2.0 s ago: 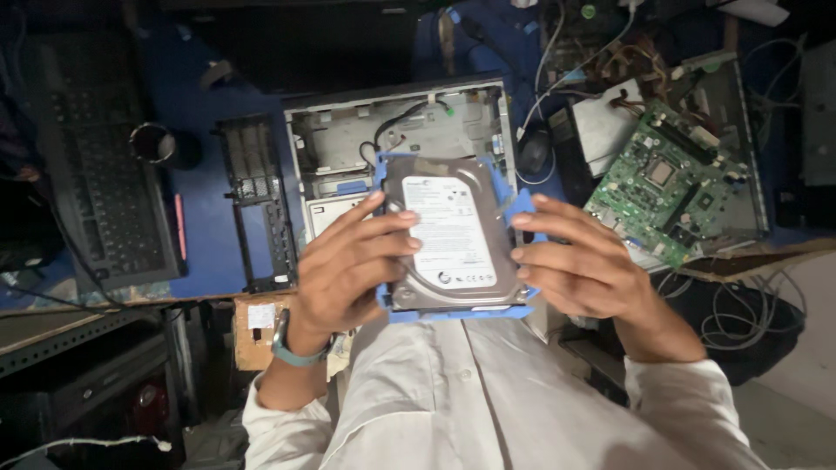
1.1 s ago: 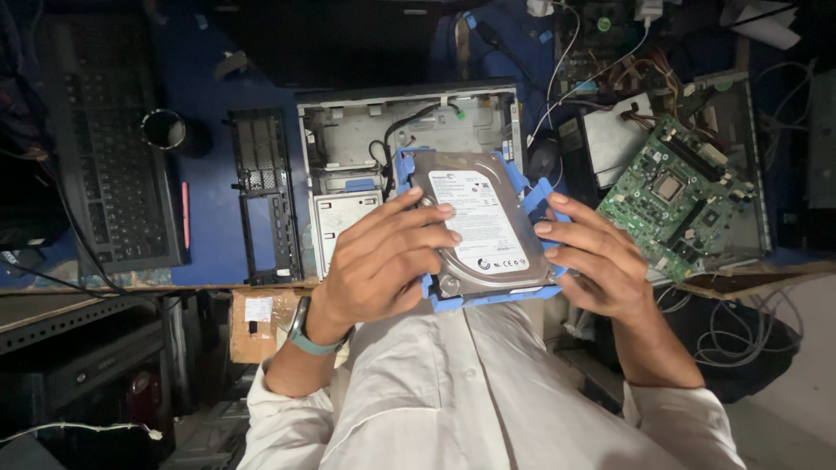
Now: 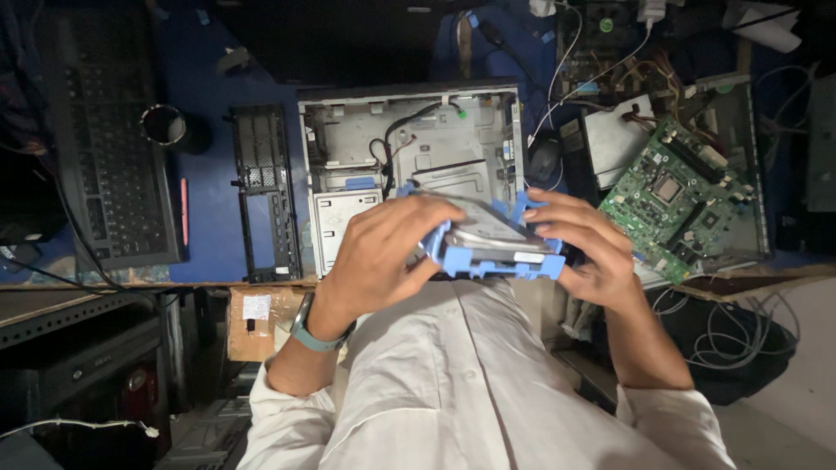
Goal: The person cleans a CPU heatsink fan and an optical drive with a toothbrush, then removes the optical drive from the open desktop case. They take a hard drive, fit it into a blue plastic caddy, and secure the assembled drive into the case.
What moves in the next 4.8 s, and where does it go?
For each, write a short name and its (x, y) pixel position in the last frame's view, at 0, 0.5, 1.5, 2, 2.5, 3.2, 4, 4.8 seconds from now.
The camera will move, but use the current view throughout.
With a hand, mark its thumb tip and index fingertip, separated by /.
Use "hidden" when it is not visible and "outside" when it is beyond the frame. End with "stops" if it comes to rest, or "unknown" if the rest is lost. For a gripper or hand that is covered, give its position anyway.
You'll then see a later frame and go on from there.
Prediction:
silver hard drive with white label: (481, 230) (442, 213) (401, 181) (397, 204) (399, 220) (509, 202) (527, 203) (503, 197)
blue plastic drive caddy: (489, 243) (442, 215) (398, 192) (393, 212) (395, 228) (518, 215) (536, 215) (512, 208)
left hand: (441, 249)/(453, 208) (416, 174)/(419, 145) (406, 236)/(334, 190) (386, 275)/(315, 224) (381, 297)/(318, 244) (450, 258)/(471, 204) (465, 258)/(487, 208) (389, 302)/(403, 59)
right hand: (530, 254)/(540, 225) (476, 218)/(483, 178) (469, 225)/(468, 201) (461, 255)/(466, 250) (462, 275)/(461, 268) (563, 229)/(560, 200) (573, 233)/(577, 200) (528, 220)/(532, 188)

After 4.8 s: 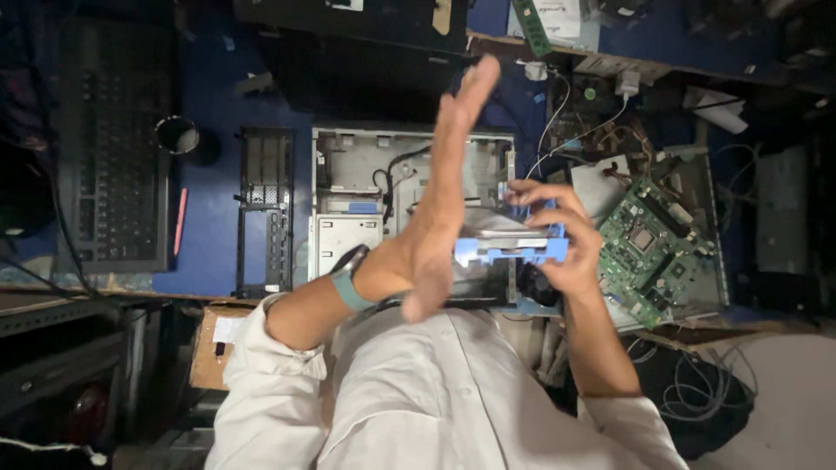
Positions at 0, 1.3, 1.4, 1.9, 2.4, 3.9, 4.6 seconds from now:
silver hard drive with white label: (499, 230) (453, 244) (457, 237) (438, 231) (436, 267) (401, 169) (404, 205)
blue plastic drive caddy: (507, 240) (457, 246) (459, 239) (437, 229) (435, 259) (402, 164) (404, 202)
left hand: (404, 308)/(443, 91) (449, 300)/(439, 304) (448, 300)/(450, 304) (422, 213)/(408, 161) (412, 245)/(400, 195) (373, 136)/(366, 100) (377, 173)/(369, 142)
right hand: (522, 253)/(526, 224) (515, 196)/(485, 177) (507, 205)/(481, 191) (484, 214)/(488, 184) (496, 248)/(513, 224) (452, 130)/(455, 120) (450, 167)/(452, 154)

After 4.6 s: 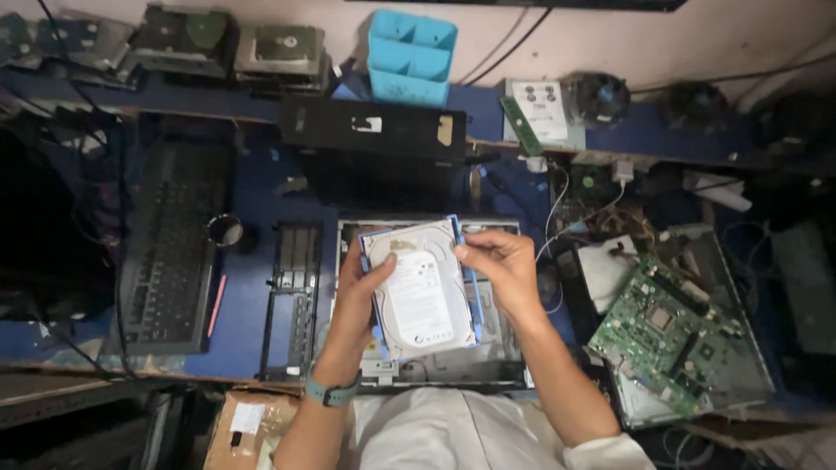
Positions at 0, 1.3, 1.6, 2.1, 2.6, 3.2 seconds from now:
silver hard drive with white label: (418, 287) (450, 291) (457, 302) (442, 307) stops
blue plastic drive caddy: (418, 285) (453, 288) (461, 302) (448, 307) stops
left hand: (393, 259)/(386, 231) (434, 263)/(412, 225) (440, 269)/(424, 232) (425, 266)/(419, 245) (426, 255)/(426, 239) (439, 267)/(438, 244)
right hand: (461, 252)/(462, 240) (466, 252)/(465, 229) (487, 262)/(484, 245) (471, 273)/(479, 251) (427, 320)/(443, 253) (439, 288)/(457, 236)

